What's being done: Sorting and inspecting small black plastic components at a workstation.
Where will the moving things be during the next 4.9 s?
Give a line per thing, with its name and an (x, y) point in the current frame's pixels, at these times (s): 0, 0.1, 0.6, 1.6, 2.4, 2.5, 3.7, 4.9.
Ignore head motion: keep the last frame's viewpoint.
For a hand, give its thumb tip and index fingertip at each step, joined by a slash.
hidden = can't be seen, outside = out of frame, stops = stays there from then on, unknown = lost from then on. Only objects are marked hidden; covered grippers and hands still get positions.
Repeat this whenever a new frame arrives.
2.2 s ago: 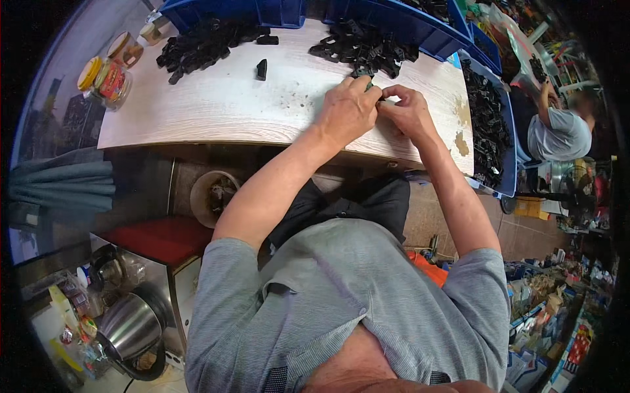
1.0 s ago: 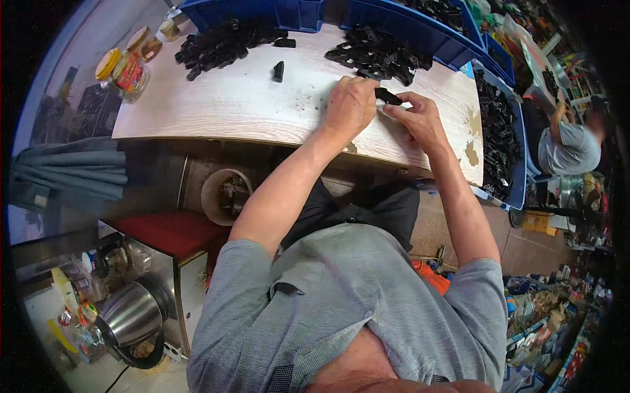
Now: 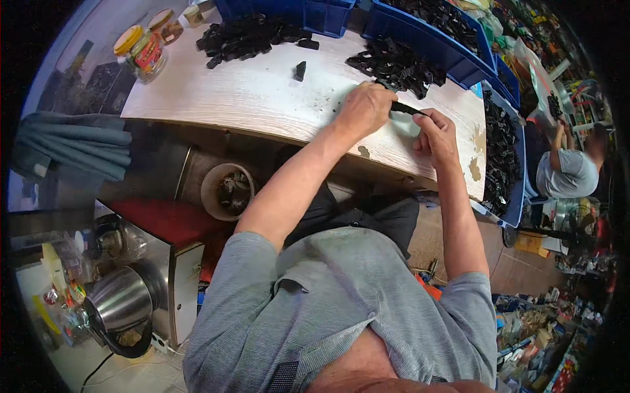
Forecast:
black plastic housing: (404, 108) (406, 107) (402, 110) (391, 117) (401, 120) (401, 120) (459, 115) hidden
small black plastic lever: (300, 71) (300, 71) (304, 65) (394, 108) (401, 117) (400, 117) (458, 113) hidden
small black plastic lever: (308, 44) (308, 44) (308, 44) (308, 44) (308, 44) (308, 44) (308, 44) (320, 53)
left hand: (390, 101)/(393, 98) (386, 95)/(389, 90) (299, 66)/(297, 63) (384, 111)/(392, 103) (383, 124)/(398, 116) (382, 124)/(398, 116) (310, 52)/(310, 36) (314, 43)/(322, 36)
right hand: (416, 115)/(416, 121) (414, 114)/(413, 118) (404, 118)/(405, 115) (389, 125)/(392, 119) (390, 127)/(392, 118) (390, 128)/(392, 118) (459, 121)/(461, 123) (403, 116)/(410, 109)

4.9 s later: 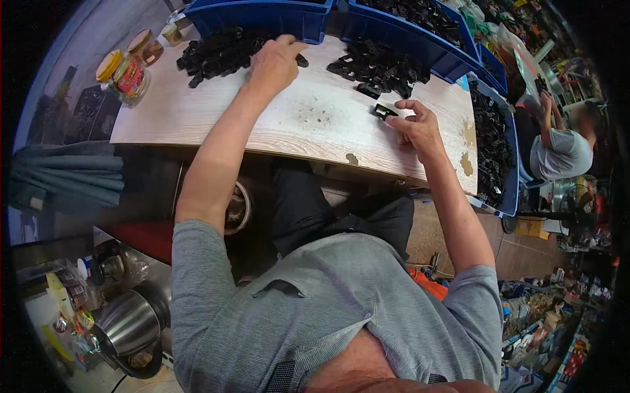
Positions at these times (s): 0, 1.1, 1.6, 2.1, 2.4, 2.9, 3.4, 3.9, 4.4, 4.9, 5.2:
black plastic housing: (385, 113) (374, 115) (387, 119) (395, 114) (463, 113) hidden hidden hidden hidden hidden hidden
small black plastic lever: (301, 61) (367, 105) (386, 117) (393, 112) (462, 111) hidden hidden hidden hidden hidden hidden
small black plastic lever: hidden hidden hidden hidden hidden (317, 73) (320, 91) (332, 92) stops
black plastic housing: hidden hidden hidden hidden hidden hidden (398, 96) (398, 107) (392, 100) (395, 108) (397, 110)
left hand: (294, 51)/(302, 44) (355, 106)/(359, 97) (370, 120)/(382, 115) (312, 58)/(314, 50) (293, 58)/(297, 53) (313, 82)/(314, 71) (313, 84)/(330, 74) (324, 97)/(330, 84) (392, 114)/(387, 113) (387, 112)/(385, 111) (387, 116)/(389, 109)
right hand: (389, 118)/(396, 109) (373, 124)/(377, 116) (374, 125)/(378, 117) (395, 118)/(400, 117) (463, 110)/(464, 113) (406, 96)/(413, 96) (415, 99)/(416, 102) (412, 106)/(414, 94) (406, 105)/(406, 103) (403, 105)/(403, 103) (406, 100)/(407, 103)

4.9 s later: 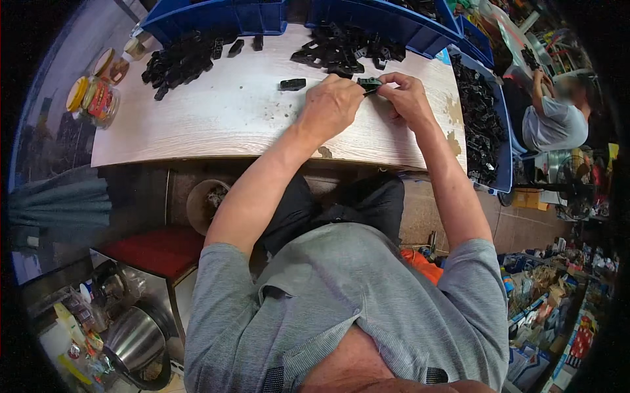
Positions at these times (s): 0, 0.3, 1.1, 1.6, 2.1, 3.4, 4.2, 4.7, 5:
small black plastic lever: (292, 84) (292, 84) (303, 80) (338, 85) (350, 92) (334, 95) (347, 95) hidden hidden
black plastic housing: (368, 90) (369, 92) (353, 86) (345, 90) (351, 94) (335, 97) (350, 97) hidden hidden
small black plastic lever: (258, 43) (258, 43) (258, 43) (258, 43) (258, 43) (258, 43) (265, 42) (269, 41) (269, 69)
left hand: (358, 96)/(357, 95) (359, 101)/(360, 92) (295, 88)/(297, 74) (331, 92)/(332, 77) (336, 97)/(343, 87) (317, 102)/(327, 90) (276, 49)/(274, 35) (270, 42)/(275, 34) (265, 72)/(265, 66)
right hand: (377, 86)/(377, 83) (380, 80)/(381, 83) (355, 97)/(367, 96) (348, 101)/(351, 85) (342, 103)/(346, 88) (330, 106)/(333, 92) (349, 104)/(356, 99) (445, 87)/(451, 83) (384, 86)/(389, 70)

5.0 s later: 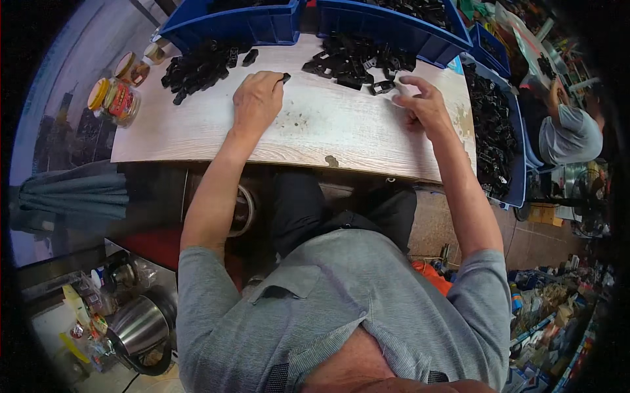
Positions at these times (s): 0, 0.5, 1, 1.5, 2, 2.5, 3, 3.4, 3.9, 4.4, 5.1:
black plastic housing: (382, 87) (377, 96) (376, 105) (372, 102) hidden hidden hidden hidden hidden hidden hidden
small black plastic lever: (285, 78) (325, 86) (376, 104) (373, 101) hidden hidden hidden hidden hidden hidden hidden
small black plastic lever: (250, 58) (250, 58) (250, 58) (250, 58) (279, 65) (296, 87) (309, 88) (312, 86) (334, 86) (336, 85) (317, 94)
black plastic housing: (348, 84) (348, 84) (348, 84) (348, 84) (348, 84) (348, 84) (343, 86) (338, 87) (346, 99) (347, 96) (330, 115)
left hand: (280, 81)/(281, 75) (319, 95)/(320, 83) (360, 109)/(373, 100) (315, 77)/(318, 71) (278, 73)/(282, 66) (292, 89)/(298, 74) (301, 92)/(305, 80) (310, 91)/(310, 79) (341, 89)/(340, 77) (338, 90)/(336, 79) (315, 100)/(313, 85)
right hand: (396, 97)/(402, 81) (375, 104)/(381, 95) (364, 115)/(368, 105) (370, 113)/(376, 106) (436, 89)/(440, 86) (357, 90)/(365, 83) (358, 92)/(367, 95) (351, 84)/(362, 92) (352, 83)/(357, 90) (349, 92)/(352, 100) (335, 117)/(341, 116)

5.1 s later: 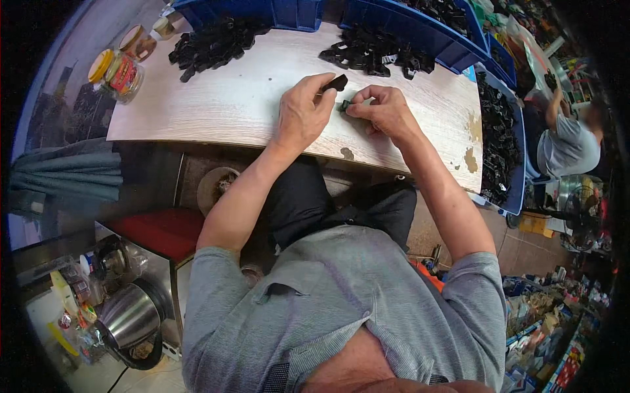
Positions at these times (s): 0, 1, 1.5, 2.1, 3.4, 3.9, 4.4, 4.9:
small black plastic lever: (336, 84) (360, 106) (359, 106) (352, 104) (366, 90) (478, 99) hidden hidden
black plastic housing: (348, 106) (360, 109) (359, 110) (352, 109) (368, 92) (479, 101) hidden hidden
small black plastic lever: hidden hidden hidden hidden (266, 71) (311, 85) (335, 85) (333, 85)
left hand: (331, 89)/(329, 74) (344, 112)/(356, 101) (339, 112)/(356, 99) (332, 114)/(347, 101) (262, 77)/(262, 61) (305, 98)/(320, 85) (331, 101)/(339, 87) (330, 100)/(339, 84)
right hand: (348, 109)/(355, 108) (354, 116)/(357, 103) (355, 112)/(360, 101) (348, 112)/(354, 102) (371, 99)/(378, 98) (477, 100)/(477, 104) (415, 76)/(424, 83) (408, 72)/(418, 80)

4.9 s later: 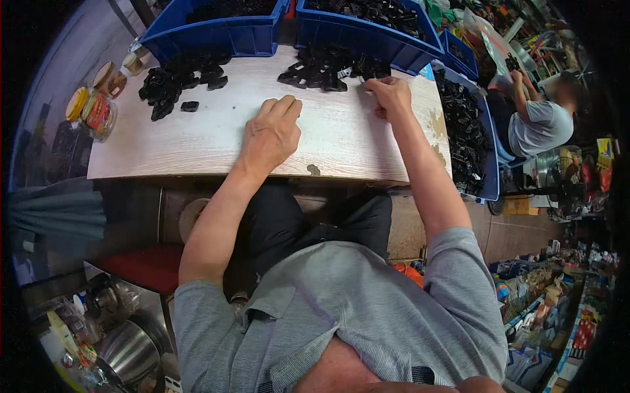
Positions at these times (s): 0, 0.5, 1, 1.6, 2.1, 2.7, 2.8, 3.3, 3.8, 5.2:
small black plastic lever: (290, 107) (287, 107) (287, 107) (308, 112) (335, 117) (337, 122) (337, 123) (336, 121) (331, 126) hidden
black plastic housing: (369, 83) (356, 112) (346, 120) (327, 116) (337, 121) (339, 125) (339, 125) (337, 123) (333, 127) hidden
left hand: (289, 122)/(296, 106) (325, 122)/(334, 109) (327, 116)/(333, 105) (295, 116)/(304, 104) (326, 120)/(333, 109) (326, 126)/(337, 117) (322, 127)/(336, 117) (317, 133)/(333, 118) (311, 141)/(324, 121) (228, 120)/(234, 105)
right hand: (362, 82)/(372, 89) (362, 113)/(366, 124) (351, 113)/(354, 124) (334, 127)/(338, 118) (336, 128)/(340, 122) (336, 131)/(339, 122) (335, 132)/(338, 122) (330, 132)/(332, 119) (328, 139)/(329, 124) (378, 69)/(387, 74)

